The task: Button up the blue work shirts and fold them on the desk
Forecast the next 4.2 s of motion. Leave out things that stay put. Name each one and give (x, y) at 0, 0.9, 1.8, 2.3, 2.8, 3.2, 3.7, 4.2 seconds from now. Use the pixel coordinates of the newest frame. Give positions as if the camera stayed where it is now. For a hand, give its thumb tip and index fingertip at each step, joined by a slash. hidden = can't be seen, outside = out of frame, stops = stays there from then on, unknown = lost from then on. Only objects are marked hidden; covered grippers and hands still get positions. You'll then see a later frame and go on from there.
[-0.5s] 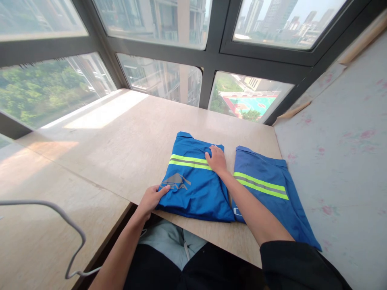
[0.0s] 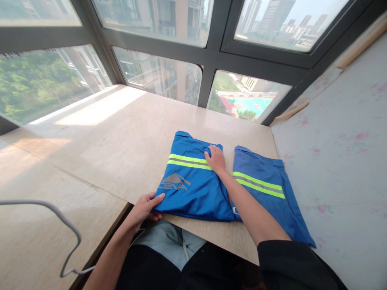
bright blue work shirt with reflective stripes: (193, 179) (192, 178) (194, 177) (189, 179) (192, 177) (253, 174) (258, 187) (258, 189)
left hand: (167, 194)/(165, 199) (166, 190)/(170, 190) (170, 186)/(173, 184) (172, 183)/(174, 183) (173, 188)/(173, 181) (230, 182)/(224, 172) (246, 192)/(239, 186) (255, 203)/(256, 190)
right hand: (206, 152)/(207, 147) (211, 152)/(213, 146) (209, 153)/(211, 154) (201, 157)/(202, 154) (208, 148)/(210, 143) (269, 140)/(269, 135) (276, 165)/(279, 159) (258, 154)/(265, 151)

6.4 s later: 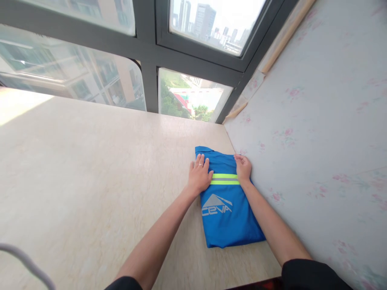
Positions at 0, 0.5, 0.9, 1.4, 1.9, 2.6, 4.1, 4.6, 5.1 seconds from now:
bright blue work shirt with reflective stripes: (227, 198) (226, 197) (226, 195) (227, 195) (236, 203) stops
left hand: (212, 170)/(209, 159) (236, 219)/(230, 199) (240, 234)/(232, 208) (234, 241)/(235, 229) (231, 240)/(236, 228) (209, 243)/(215, 237) (157, 221)/(161, 217) stops
right hand: (236, 158)/(235, 156) (236, 159)/(234, 157) (236, 159)/(233, 157) (238, 162)/(231, 159) (226, 215)/(224, 202) (258, 220)/(254, 212) (170, 243)/(159, 249) stops

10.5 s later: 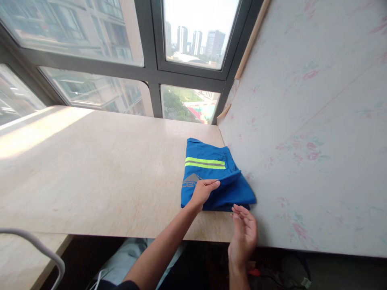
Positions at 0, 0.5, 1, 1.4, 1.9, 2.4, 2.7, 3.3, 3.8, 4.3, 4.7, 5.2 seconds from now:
bright blue work shirt with reflective stripes: (213, 175) (178, 163) (158, 184) (158, 184) (164, 185) (165, 187) (164, 186) (155, 185) (148, 190) (153, 189) (154, 192) (150, 187)
left hand: (220, 182)/(221, 181) (119, 178)/(118, 180) (72, 224)/(62, 229) (107, 195)/(94, 190) (121, 171)/(114, 166) (122, 165)/(117, 166) (118, 160)/(115, 163) (85, 208)/(86, 207) (110, 220)/(109, 206) (138, 225)/(153, 206) (137, 230)/(152, 217) (109, 229)/(119, 219)
right hand: (236, 213)/(239, 208) (221, 209)/(224, 205) (203, 193)/(210, 184) (214, 187)/(222, 179) (207, 171)/(213, 163) (206, 158)/(207, 160) (205, 161)/(208, 158) (212, 173)/(215, 176) (224, 203)/(225, 201) (204, 190)/(204, 180) (182, 159)/(176, 147) (181, 140)/(181, 140)

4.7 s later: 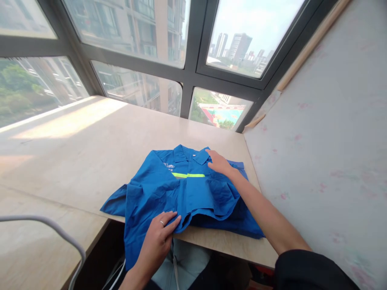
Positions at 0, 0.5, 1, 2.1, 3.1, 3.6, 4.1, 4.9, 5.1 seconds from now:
bright blue work shirt with reflective stripes: (183, 192) (184, 188) (176, 169) (181, 171) stops
left hand: (167, 227)/(182, 218) (149, 222)/(162, 216) (160, 219)/(170, 212) (183, 209)/(183, 197) (186, 206)/(181, 216) (186, 210)/(185, 218) (173, 206)/(171, 212) (180, 207)/(177, 214) (181, 203)/(188, 199)
right hand: (209, 163)/(204, 151) (212, 144)/(210, 145) (208, 130)/(206, 114) (191, 204)/(188, 204) (190, 202)/(189, 207) (189, 204)/(189, 209) (210, 216)/(208, 222) (225, 206)/(227, 199) (185, 226)/(174, 219)

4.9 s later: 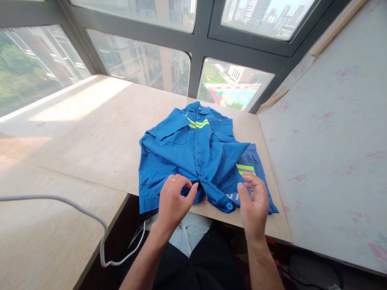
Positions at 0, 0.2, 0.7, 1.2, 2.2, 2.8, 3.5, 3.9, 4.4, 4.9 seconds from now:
left hand: (195, 184)/(192, 191) (194, 182)/(200, 178) (191, 183)/(196, 180) (196, 183)/(200, 181) (195, 181)/(200, 180) (194, 180)/(199, 181) stops
right hand: (241, 185)/(243, 179) (201, 201)/(190, 195) (195, 184)/(197, 182) (201, 182)/(196, 184) (203, 183)/(199, 183) (203, 183)/(201, 186) (201, 179)/(199, 177) stops

